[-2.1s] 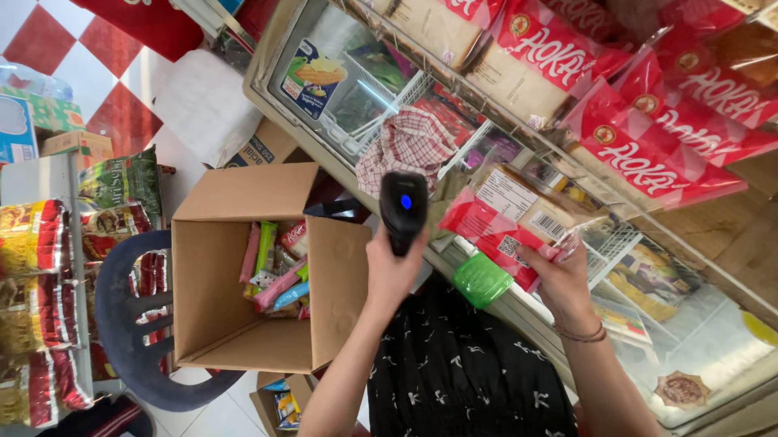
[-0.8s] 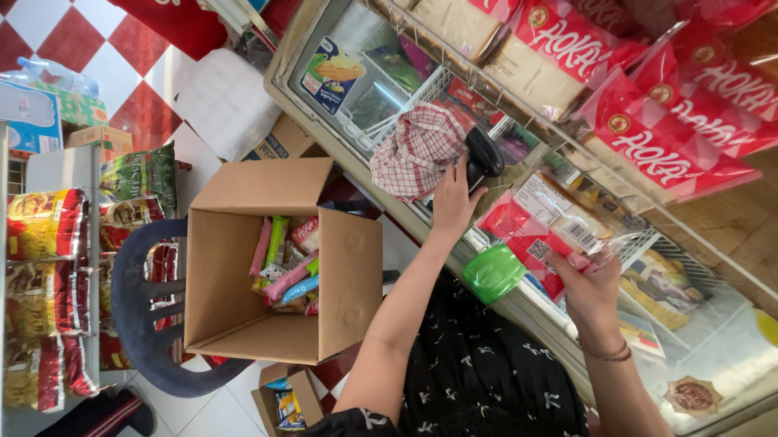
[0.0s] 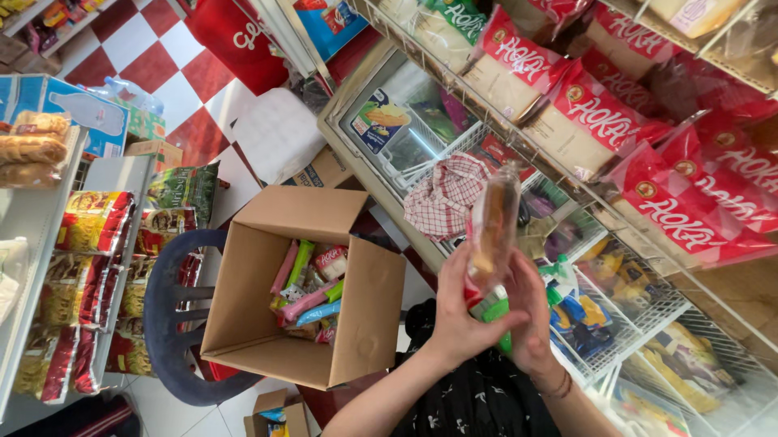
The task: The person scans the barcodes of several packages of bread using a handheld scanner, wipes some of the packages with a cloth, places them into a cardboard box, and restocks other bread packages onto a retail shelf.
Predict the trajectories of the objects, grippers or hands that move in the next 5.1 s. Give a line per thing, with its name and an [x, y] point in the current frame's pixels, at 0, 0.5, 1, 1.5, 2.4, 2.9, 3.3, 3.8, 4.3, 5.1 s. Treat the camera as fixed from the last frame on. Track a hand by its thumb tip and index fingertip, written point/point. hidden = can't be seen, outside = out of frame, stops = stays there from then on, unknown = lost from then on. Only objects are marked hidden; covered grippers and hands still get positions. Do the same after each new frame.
red Aoka bread package: [491, 231] [463, 222] [468, 192] [548, 167] [596, 132] [599, 140] [586, 141] [586, 132] [584, 137] [587, 140]
left hand: [499, 292]/[474, 248] [397, 245]/[427, 206] [434, 184]/[424, 153] [465, 183]/[468, 113] [547, 133]/[564, 91] [543, 136]/[556, 104] [543, 120]/[553, 96] [536, 124]/[544, 105] [532, 123]/[533, 111] [537, 109]/[537, 104]
right hand: [532, 330]/[524, 256] [488, 251]/[513, 205] [511, 237]/[549, 187] [570, 196]/[590, 189] [588, 174]/[625, 168] [588, 175]/[620, 168] [589, 175]/[607, 168] [590, 163]/[607, 179] [590, 161]/[610, 189] [616, 164]/[611, 186]

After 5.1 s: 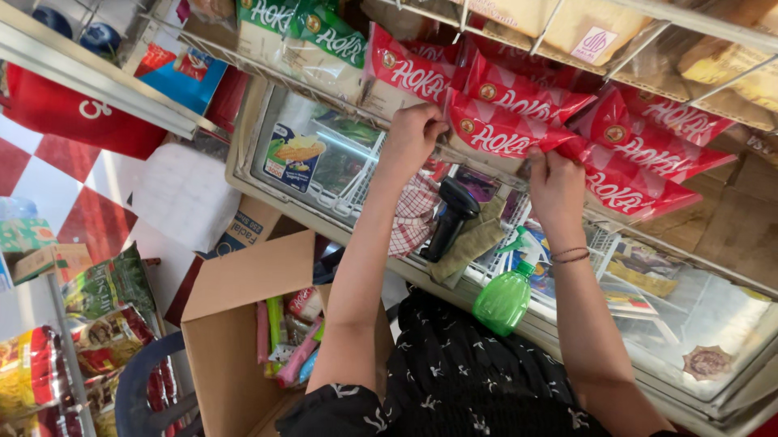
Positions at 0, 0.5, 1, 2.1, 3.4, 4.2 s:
red Aoka bread package: [305, 303] [305, 303] [305, 303] [315, 303] [329, 362] [461, 323]
left hand: [444, 124]/[441, 119] [403, 190]/[397, 174] [320, 374]/[310, 369] [331, 296]/[324, 286] [284, 372]/[273, 358] [394, 330]/[401, 326]
right hand: [535, 147]/[539, 165] [525, 184]/[535, 165] [339, 314]/[328, 295] [268, 325]/[263, 316] [356, 310]/[341, 325] [513, 274]/[515, 286]

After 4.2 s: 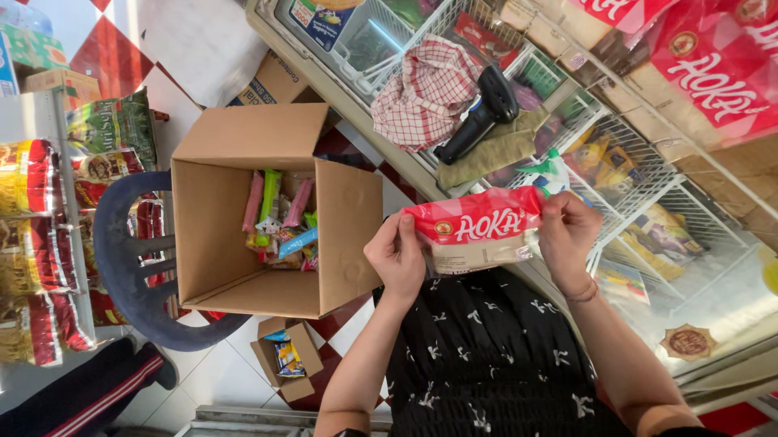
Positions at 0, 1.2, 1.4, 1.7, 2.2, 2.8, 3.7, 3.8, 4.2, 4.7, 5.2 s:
red Aoka bread package: [477, 231] [600, 220] [604, 221] [595, 217] [589, 242] [561, 226] [501, 211] [493, 216] [493, 205] [498, 257] [473, 200]
olive green cloth: [492, 151] [492, 151] [515, 135] [505, 135] [593, 203] [515, 176] [492, 298] [490, 298] [490, 274] [468, 226] [474, 263]
left hand: [405, 215]/[413, 215] [501, 172]/[505, 136] [495, 165]/[500, 143] [490, 151]/[492, 146] [557, 238]/[568, 196] [537, 229]/[509, 175] [456, 257]/[454, 218] [474, 264]/[460, 226] [479, 290]/[507, 276] [496, 271]/[472, 227] [513, 297]/[504, 262]
right hand: [548, 200]/[543, 214] [683, 214]/[637, 191] [686, 216]/[637, 195] [672, 209]/[622, 190] [617, 215]/[600, 188] [617, 227]/[566, 191] [613, 184]/[563, 152] [577, 178]/[523, 168] [527, 200]/[488, 206] [504, 222]/[483, 213] [522, 185]/[480, 163]

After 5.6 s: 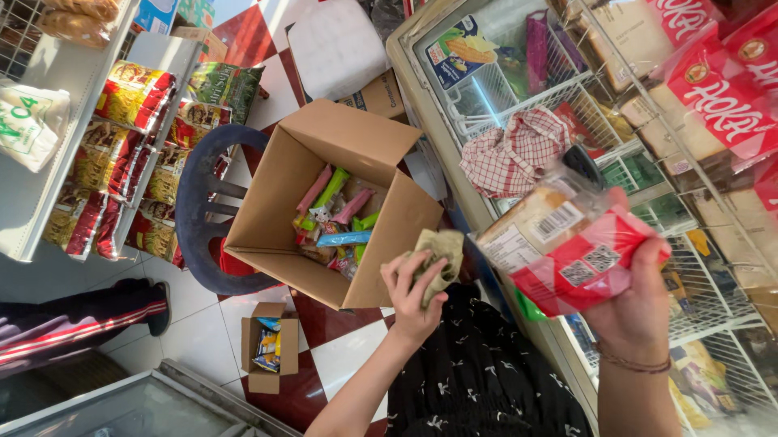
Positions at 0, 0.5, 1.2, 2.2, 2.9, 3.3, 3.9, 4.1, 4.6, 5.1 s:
red Aoka bread package: [565, 246] [529, 277] [585, 298] [619, 288] [599, 275] [550, 254] [563, 261] [577, 272] [568, 259] [570, 266]
olive green cloth: [435, 262] [495, 217] [547, 252] [529, 99] [519, 105] stops
red and white checkered cloth: [515, 153] [515, 153] [515, 153] [515, 153] [513, 134] [591, 268] [503, 279] [517, 256] [455, 262] [507, 283]
left hand: [461, 299]/[452, 267] [508, 259]/[493, 217] [545, 295]/[542, 244] [548, 134]/[547, 107] [500, 145]/[498, 128] [567, 304]/[587, 267] [505, 312]/[509, 288] [514, 313]/[507, 270] [475, 304]/[473, 256] [502, 324]/[496, 290]
right hand: [657, 234]/[608, 193] [561, 261]/[525, 247] [653, 274]/[606, 247] [695, 280]/[654, 258] [656, 266]/[624, 247] [591, 268]/[571, 247] [592, 258]/[547, 236] [566, 261]/[534, 238] [657, 263]/[628, 217] [605, 250]/[575, 231]

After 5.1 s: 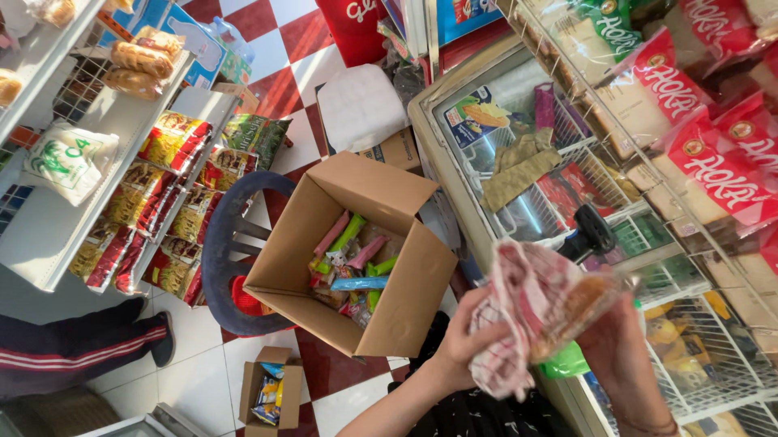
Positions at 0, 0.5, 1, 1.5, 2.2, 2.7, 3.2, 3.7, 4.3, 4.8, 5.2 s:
black handheld barcode scanner: [587, 233] [587, 233] [587, 233] [587, 233] [587, 233] [587, 233] [587, 233] [588, 229] [530, 315] [529, 330] [528, 233]
red Aoka bread package: [586, 306] [532, 264] [537, 279] [570, 274] [619, 291] [551, 273] [601, 292] [649, 311] [642, 310] [631, 305] [631, 318]
red and white checkered cloth: [523, 316] [552, 328] [548, 338] [509, 339] [535, 183] stops
left hand: [518, 357]/[512, 322] [551, 356]/[574, 341] [546, 338]/[559, 329] [505, 335]/[516, 331] [569, 228]/[555, 204] [527, 263]/[531, 251] [532, 228]/[550, 228] [567, 254]/[569, 223] [522, 351]/[521, 338] [523, 373]/[521, 345] [526, 270]/[512, 232]
right hand: [620, 291]/[590, 272] [571, 295]/[550, 276] [600, 299]/[562, 280] [661, 277]/[609, 244] [694, 321]/[659, 284] [575, 328]/[615, 283] [614, 323]/[619, 301] [661, 339]/[663, 319] [647, 337]/[662, 318] [634, 333]/[646, 313] [638, 346]/[649, 327]

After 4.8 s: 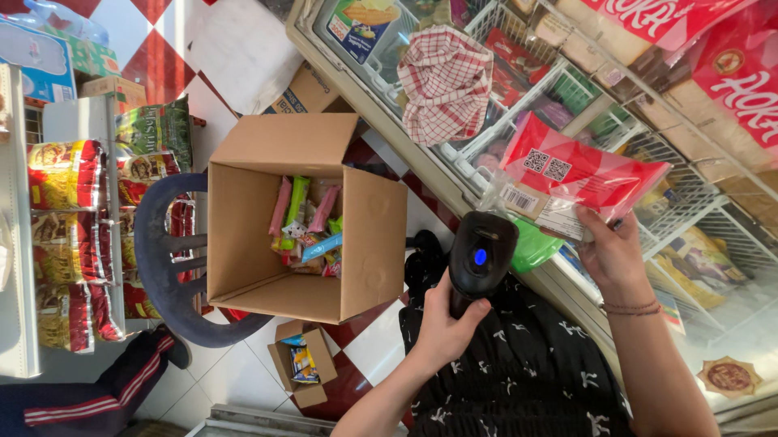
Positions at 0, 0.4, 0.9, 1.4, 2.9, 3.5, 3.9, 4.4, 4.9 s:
black handheld barcode scanner: [479, 260] [453, 148] [477, 132] [477, 134] hidden [472, 129] stops
red Aoka bread package: [571, 182] [576, 192] [580, 182] [578, 179] [480, 115] outside outside outside outside
left hand: [489, 300]/[479, 272] [467, 184]/[438, 152] [490, 168]/[461, 133] [485, 175]/[457, 142] [404, 69]/[405, 26] outside outside outside outside
right hand: [581, 209]/[588, 184] [589, 217]/[595, 194] [586, 210]/[592, 188] [582, 207]/[591, 183] [485, 143]/[490, 103] outside outside outside outside

